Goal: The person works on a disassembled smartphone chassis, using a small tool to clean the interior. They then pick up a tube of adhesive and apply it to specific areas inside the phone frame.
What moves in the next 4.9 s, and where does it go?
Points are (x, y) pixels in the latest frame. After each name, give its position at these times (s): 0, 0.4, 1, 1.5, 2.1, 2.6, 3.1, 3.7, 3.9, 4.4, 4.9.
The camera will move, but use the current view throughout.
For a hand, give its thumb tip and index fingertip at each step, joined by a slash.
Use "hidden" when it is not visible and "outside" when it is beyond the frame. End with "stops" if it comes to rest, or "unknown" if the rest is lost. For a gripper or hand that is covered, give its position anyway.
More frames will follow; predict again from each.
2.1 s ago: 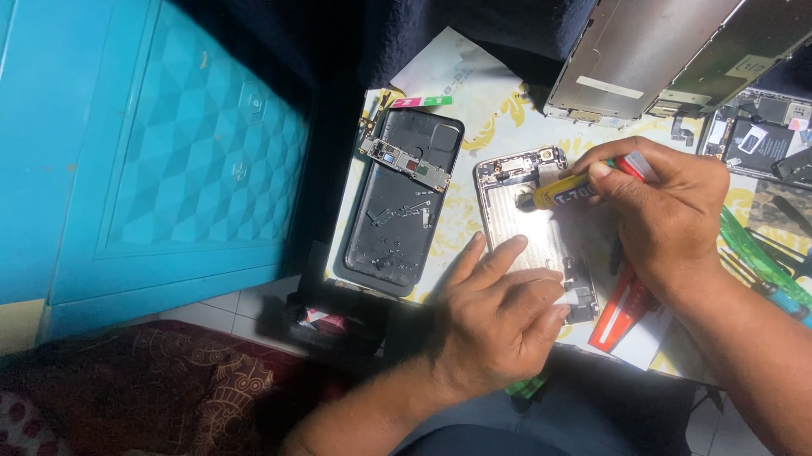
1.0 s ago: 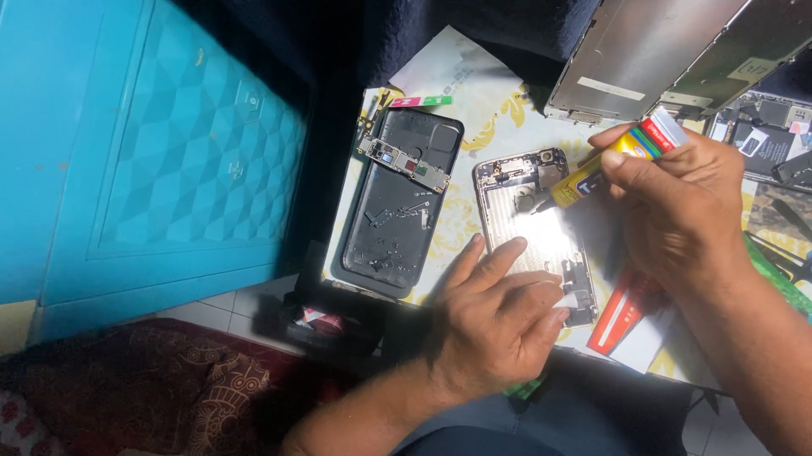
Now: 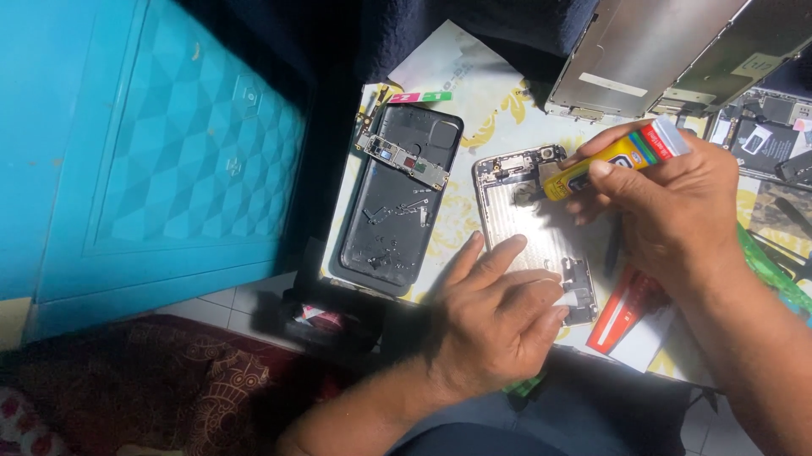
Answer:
yellow T-7000 glue tube: (609, 162) (596, 171) (591, 172) (591, 174) (596, 171) (590, 174) (599, 174) (601, 172) (601, 172) (607, 169) (607, 169)
right hand: (590, 167)/(591, 150) (577, 174)/(577, 163) (579, 170)/(574, 166) (577, 172)/(577, 167) (580, 169)/(578, 166) (575, 169)/(572, 168) (587, 171)/(582, 169) (587, 167)/(587, 164) (585, 168)/(584, 167) (591, 165)/(589, 164) (593, 163)/(592, 167)

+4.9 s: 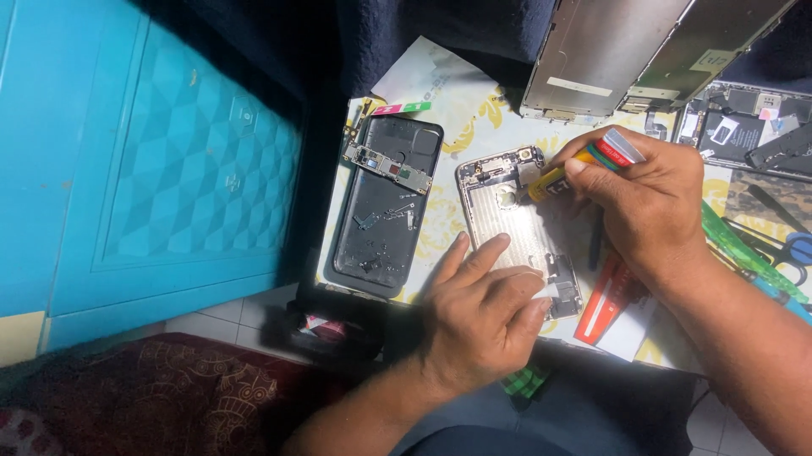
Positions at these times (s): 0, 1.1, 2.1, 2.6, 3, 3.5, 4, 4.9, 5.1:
yellow T-7000 glue tube: (581, 166) (580, 167) (578, 159) (577, 157) (573, 157) (569, 157) (564, 159) (555, 161) (554, 162)
right hand: (567, 162)/(567, 166) (568, 161)/(566, 164) (566, 153)/(564, 155) (566, 152)/(563, 156) (560, 149)/(557, 154) (555, 150)/(552, 154) (551, 151)/(548, 155) (543, 154)/(541, 158) (542, 155)/(540, 159)

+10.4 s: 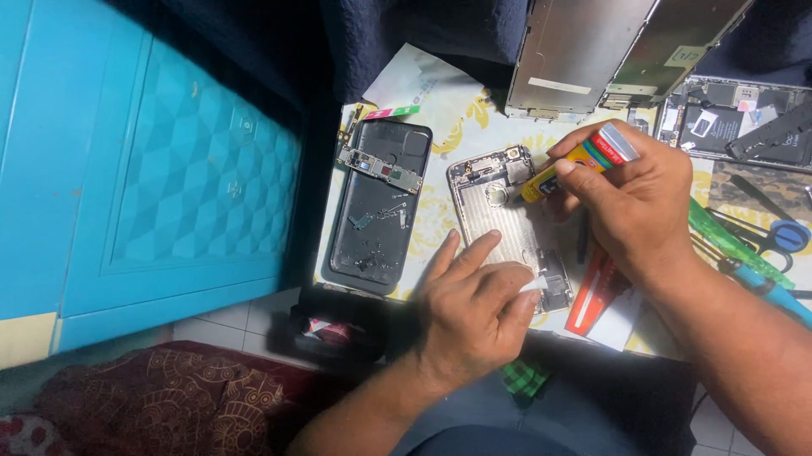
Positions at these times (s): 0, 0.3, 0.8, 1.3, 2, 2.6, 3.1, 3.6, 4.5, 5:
yellow T-7000 glue tube: (575, 166) (567, 169) (562, 169) (562, 169) (637, 151) (748, 396) (708, 391) (695, 371) (655, 362) (535, 386)
small white glue cap: (534, 284) (535, 283) (536, 283) (535, 282) (523, 285) (541, 387) outside outside (527, 367) hidden
left hand: (527, 290)/(524, 280) (529, 289)/(524, 279) (529, 288)/(524, 279) (530, 289)/(524, 279) (518, 284)/(518, 277) (542, 394)/(539, 379) outside outside (516, 378)/(517, 375) (524, 399)/(544, 381)
right hand: (555, 162)/(559, 157) (550, 165)/(552, 162) (544, 166)/(545, 165) (544, 165)/(545, 164) (701, 109)/(640, 119) (810, 407)/(757, 361) (761, 378)/(718, 359) (747, 359)/(706, 337) (698, 373)/(683, 352) (554, 433)/(554, 418)

